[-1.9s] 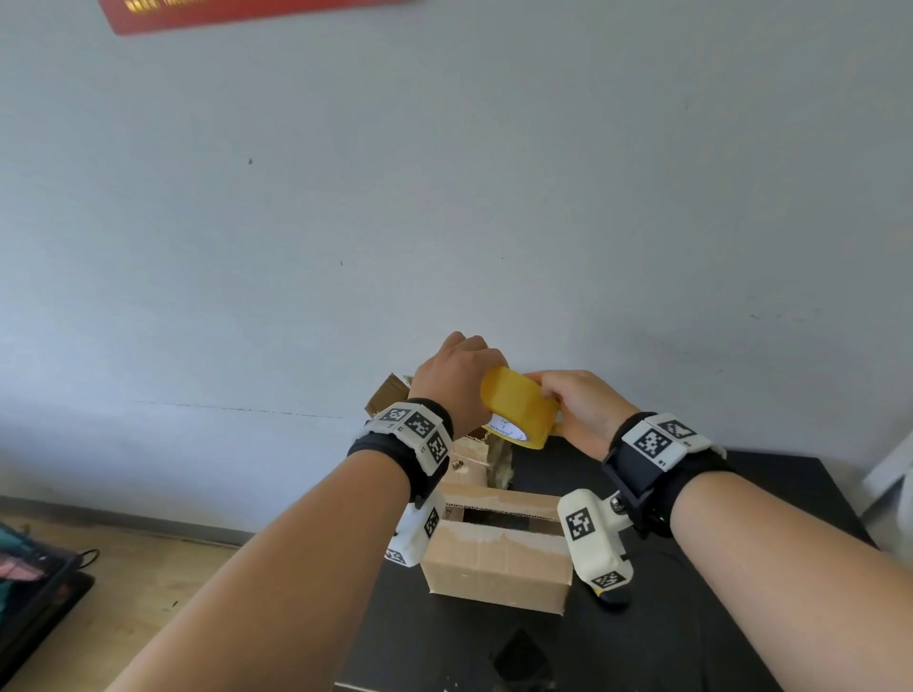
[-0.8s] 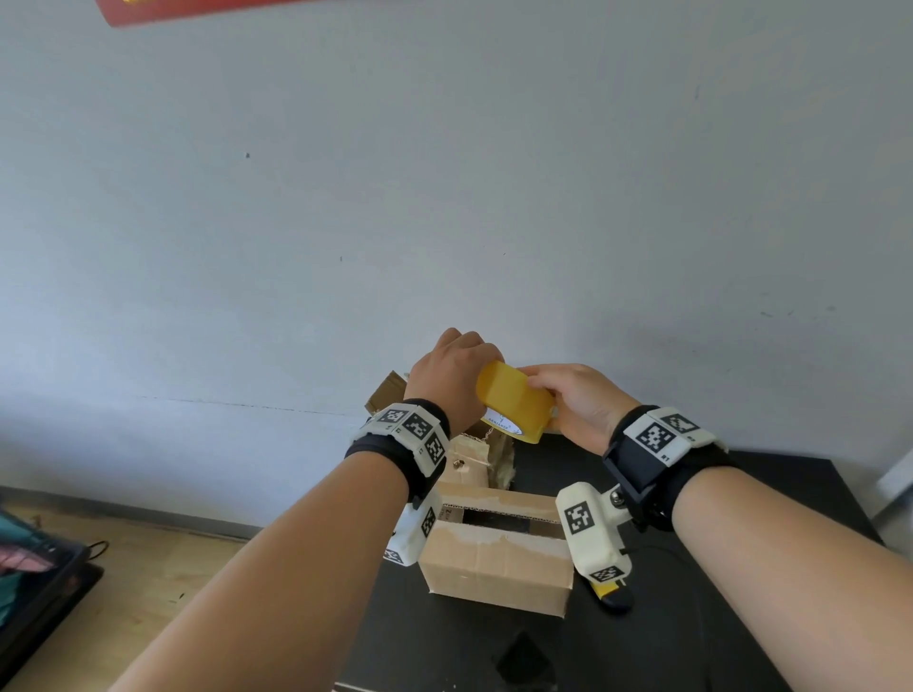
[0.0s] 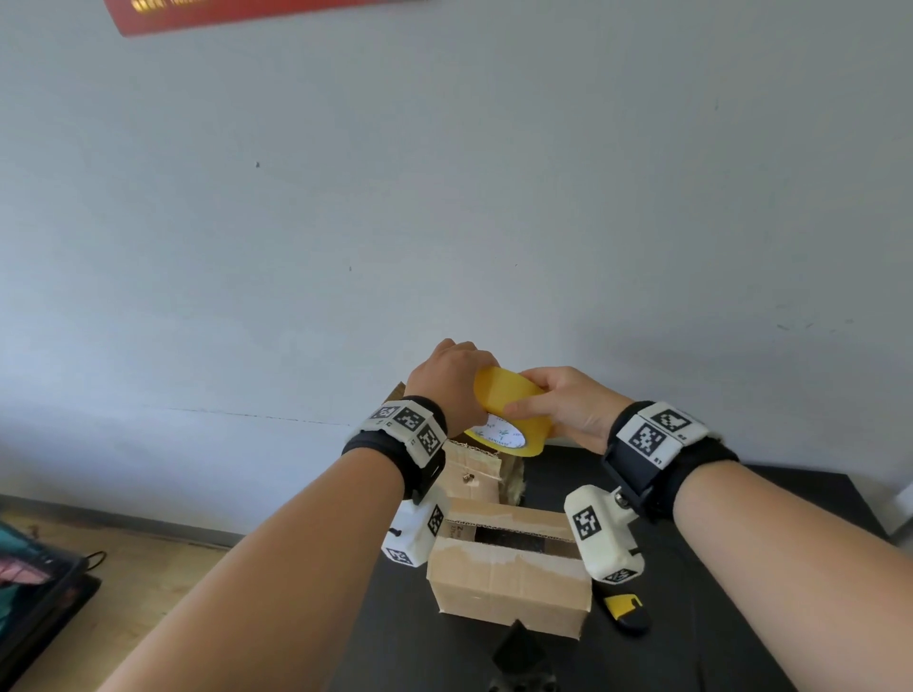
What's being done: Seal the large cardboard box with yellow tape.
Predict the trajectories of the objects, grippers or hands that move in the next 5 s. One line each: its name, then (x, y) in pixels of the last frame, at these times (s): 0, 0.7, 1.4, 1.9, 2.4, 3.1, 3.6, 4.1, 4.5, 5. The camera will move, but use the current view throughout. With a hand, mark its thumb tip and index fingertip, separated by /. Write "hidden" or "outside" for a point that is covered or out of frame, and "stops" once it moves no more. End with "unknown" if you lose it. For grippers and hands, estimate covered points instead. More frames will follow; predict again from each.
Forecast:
yellow tape roll: (509, 414) (500, 410) (475, 409) (490, 415) (476, 428) (464, 396) (471, 399) (475, 402) (478, 411) (495, 417)
left hand: (486, 408)/(497, 375) (479, 403)/(494, 368) (443, 399)/(452, 371) (458, 388)/(469, 367) (449, 416)/(450, 411) (428, 394)/(439, 381) (434, 381)/(450, 361) (437, 382)/(455, 359) (440, 393)/(455, 371) (460, 415)/(476, 374)
right hand: (500, 414)/(497, 392) (492, 393)/(497, 396) (484, 396)/(492, 398) (487, 386)/(497, 394) (470, 353)/(484, 368) (475, 352)/(481, 371) (489, 384)/(487, 389) (500, 390)/(502, 396) (503, 397)/(493, 400) (501, 393)/(492, 392)

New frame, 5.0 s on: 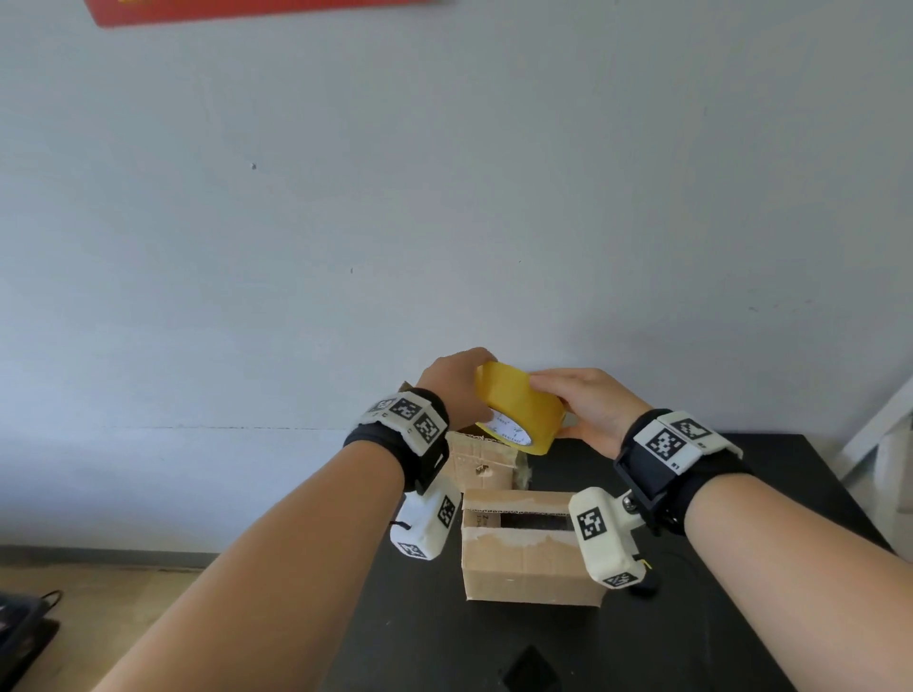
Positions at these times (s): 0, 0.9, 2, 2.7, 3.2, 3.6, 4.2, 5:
yellow tape roll: (519, 408) (532, 432) (533, 429) (539, 425) (543, 417) (545, 415) (549, 410) (525, 402)
left hand: (485, 409)/(494, 368) (535, 403)/(520, 410) (535, 384)/(524, 399) (508, 388)/(527, 398) (516, 375)/(531, 387) (520, 371)/(528, 383) (512, 382)/(540, 388) (500, 356)/(510, 355)
right hand: (527, 385)/(516, 384) (540, 374)/(540, 388) (558, 365)/(552, 388) (571, 372)/(559, 383) (578, 364)/(564, 376) (583, 360)/(567, 375) (586, 357)/(571, 371) (547, 384)/(531, 353)

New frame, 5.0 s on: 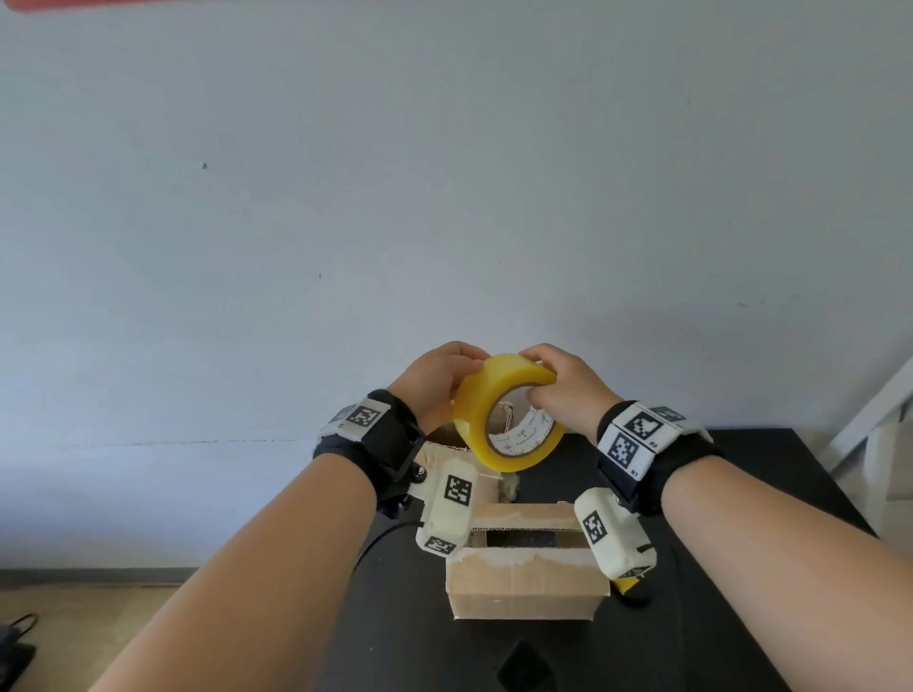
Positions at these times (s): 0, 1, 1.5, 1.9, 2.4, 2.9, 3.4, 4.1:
yellow tape roll: (508, 414) (532, 432) (536, 443) (547, 447) stops
left hand: (481, 366)/(491, 364) (489, 371)/(493, 374) (488, 404)/(488, 412) (490, 407)/(486, 409) (495, 420)/(508, 395) (496, 399)/(501, 402) (500, 406)/(500, 412) (512, 403)/(500, 390)
right hand: (531, 394)/(513, 361) (550, 401)/(529, 390) (553, 407)/(527, 399) (567, 409)/(544, 405) (571, 432)/(554, 425) (573, 430)/(554, 420) (577, 431)/(564, 425) (578, 433)/(555, 426)

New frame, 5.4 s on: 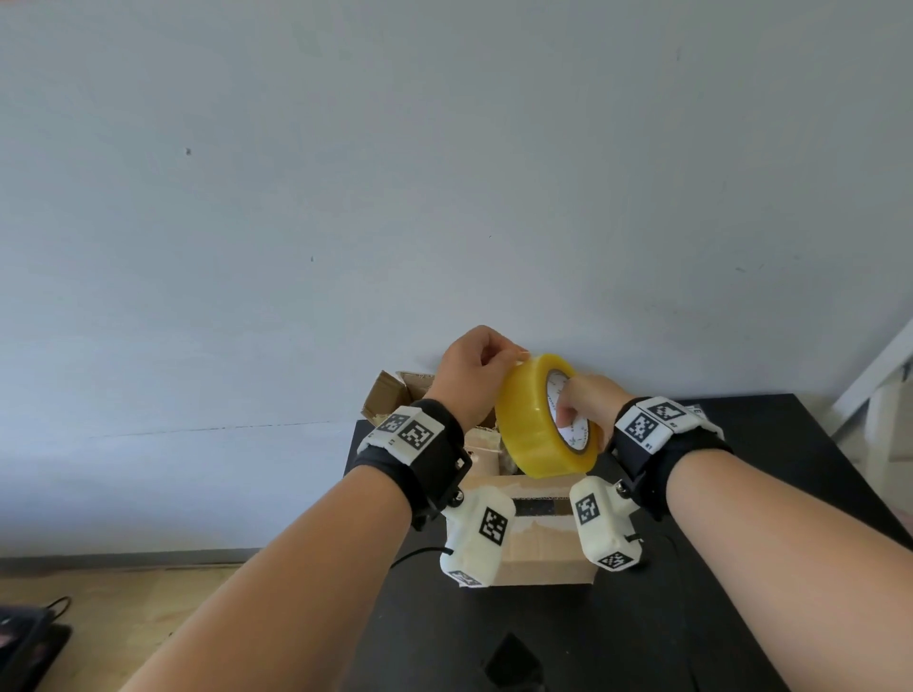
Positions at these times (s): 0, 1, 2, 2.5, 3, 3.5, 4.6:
yellow tape roll: (546, 417) (549, 414) (499, 408) (515, 478) (503, 490) (500, 490) (528, 494)
left hand: (511, 347)/(515, 356) (520, 345)/(528, 348) (456, 349)/(462, 358) (462, 484)/(460, 479) (454, 507)/(457, 503) (419, 516)/(417, 517) (401, 513)/(401, 508)
right hand: (565, 421)/(555, 420) (563, 408)/(560, 413) (504, 478)/(498, 408) (526, 494)/(536, 464) (525, 507)/(522, 464) (509, 500)/(500, 457) (511, 498)/(513, 466)

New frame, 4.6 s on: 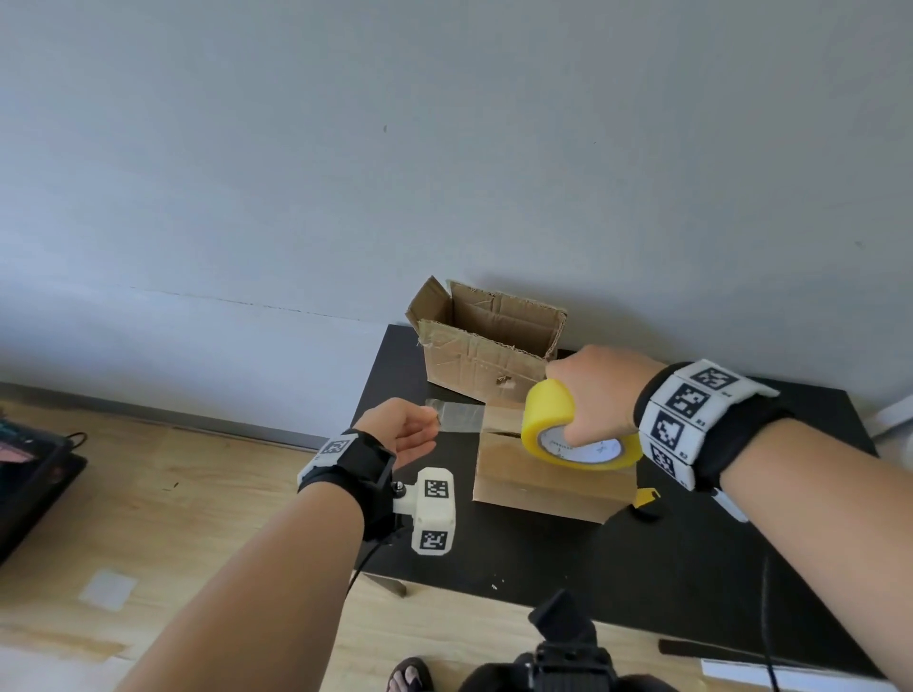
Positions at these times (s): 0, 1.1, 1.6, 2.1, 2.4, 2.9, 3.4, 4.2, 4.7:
left hand: (435, 420)/(434, 416) (446, 421)/(445, 415) (443, 409)/(443, 401) (440, 408)/(441, 403) (438, 419)/(438, 415) (457, 440)/(457, 439) (478, 431)/(466, 430) (510, 434)/(512, 428) (518, 436)/(521, 431)
right hand: (559, 428)/(566, 397) (559, 426)/(570, 391) (560, 416)/(575, 382) (558, 414)/(572, 381) (562, 437)/(570, 406) (543, 442)/(551, 404) (536, 438)/(549, 405) (538, 446)/(545, 387) (552, 426)/(554, 390)

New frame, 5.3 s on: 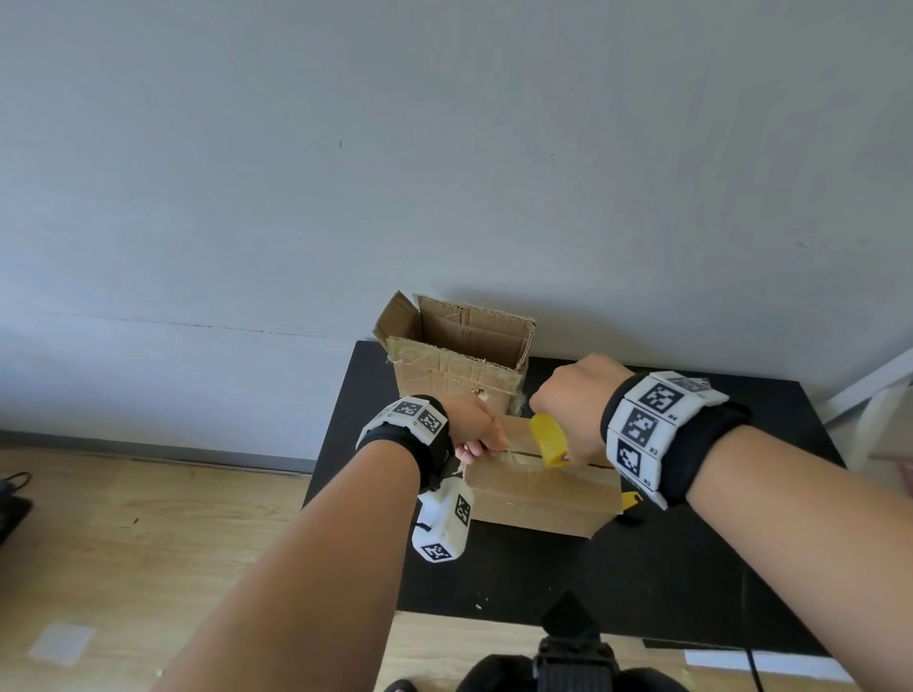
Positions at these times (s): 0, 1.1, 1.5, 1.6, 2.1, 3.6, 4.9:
yellow tape roll: (551, 439) (565, 439) (568, 440) (565, 440) (568, 437) (652, 461) (667, 389)
cardboard box with folded flaps: (544, 482) (548, 476) (548, 474) (547, 475) (562, 481) (571, 474) (581, 476)
left hand: (497, 445)/(501, 446) (521, 474)/(516, 415) (517, 469)/(514, 416) (519, 470)/(514, 416) (547, 437)/(536, 434) (566, 450)/(533, 438) (600, 404)/(595, 367)
right hand: (564, 447)/(558, 424) (584, 442)/(581, 424) (584, 446)/(588, 428) (581, 442)/(587, 428) (570, 441)/(581, 415) (652, 460)/(635, 429) (688, 387)/(701, 357)

